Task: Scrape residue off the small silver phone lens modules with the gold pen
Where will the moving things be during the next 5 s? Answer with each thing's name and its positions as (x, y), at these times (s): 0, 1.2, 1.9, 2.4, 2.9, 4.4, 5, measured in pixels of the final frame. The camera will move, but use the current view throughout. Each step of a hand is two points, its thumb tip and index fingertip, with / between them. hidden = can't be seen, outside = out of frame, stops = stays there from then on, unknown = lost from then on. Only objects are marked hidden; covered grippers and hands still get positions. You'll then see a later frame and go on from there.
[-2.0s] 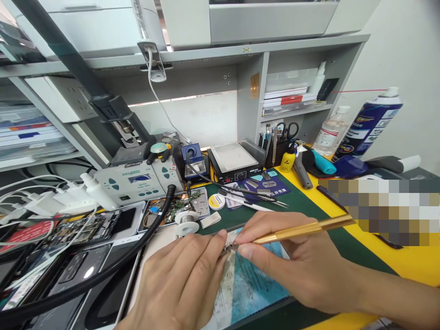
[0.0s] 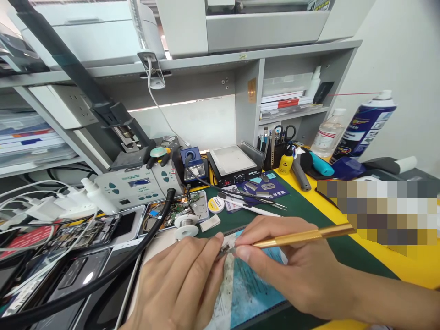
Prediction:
gold pen-shaped scraper knife: (290, 240) (284, 233) (290, 239) (294, 244) (303, 249) (274, 232) (276, 227)
left hand: (217, 254)/(223, 239) (217, 255)/(220, 238) (217, 258)/(217, 241) (222, 255)/(221, 238) (223, 258)/(220, 238) (224, 260)/(224, 239) (224, 264)/(231, 237)
right hand: (244, 253)/(237, 254) (244, 243)/(243, 252) (246, 247)/(241, 257) (245, 252)/(239, 259) (246, 252)/(240, 259) (235, 241)/(230, 247) (239, 240)/(232, 248)

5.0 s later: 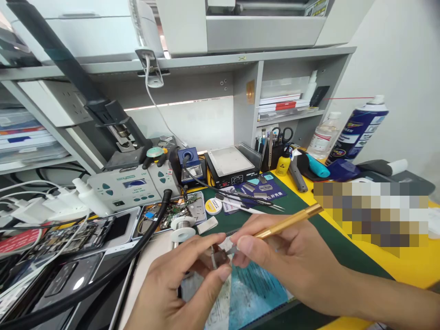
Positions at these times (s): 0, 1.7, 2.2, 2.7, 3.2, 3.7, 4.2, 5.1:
gold pen-shaped scraper knife: (276, 229) (281, 220) (280, 216) (294, 234) (301, 236) (333, 266) (335, 289) (330, 296)
left hand: (223, 267)/(231, 240) (226, 265)/(234, 239) (224, 265)/(232, 242) (239, 265)/(234, 235) (233, 262)/(230, 232) (227, 264)/(231, 236) (222, 267)/(230, 237) (219, 271)/(231, 241)
right hand: (239, 242)/(231, 251) (248, 258)/(238, 250) (249, 253)/(233, 253) (252, 252)/(266, 299) (262, 243)/(275, 281) (269, 271)/(266, 266) (265, 279)/(260, 281) (272, 276)/(262, 286)

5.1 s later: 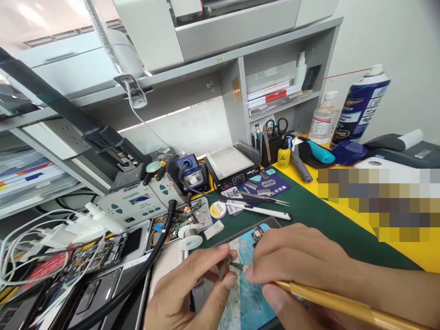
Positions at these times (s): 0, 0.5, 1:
gold pen-shaped scraper knife: (327, 301) (323, 299) (316, 299)
left hand: (223, 278)/(227, 249) (227, 272)/(227, 246) (225, 270)/(218, 243)
right hand: (270, 281)/(256, 295) (264, 274)/(252, 290) (256, 271)/(243, 277)

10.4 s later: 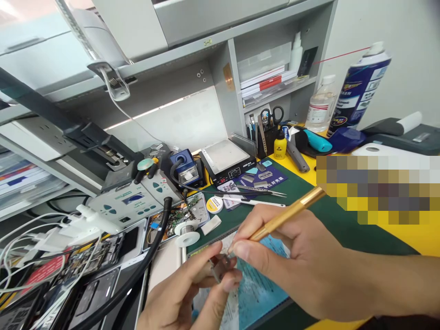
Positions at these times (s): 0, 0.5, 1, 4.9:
gold pen-shaped scraper knife: (276, 223) (276, 208) (267, 210) hidden
right hand: (238, 246)/(239, 267) (241, 226)/(245, 242) (236, 231)/(236, 237) unknown

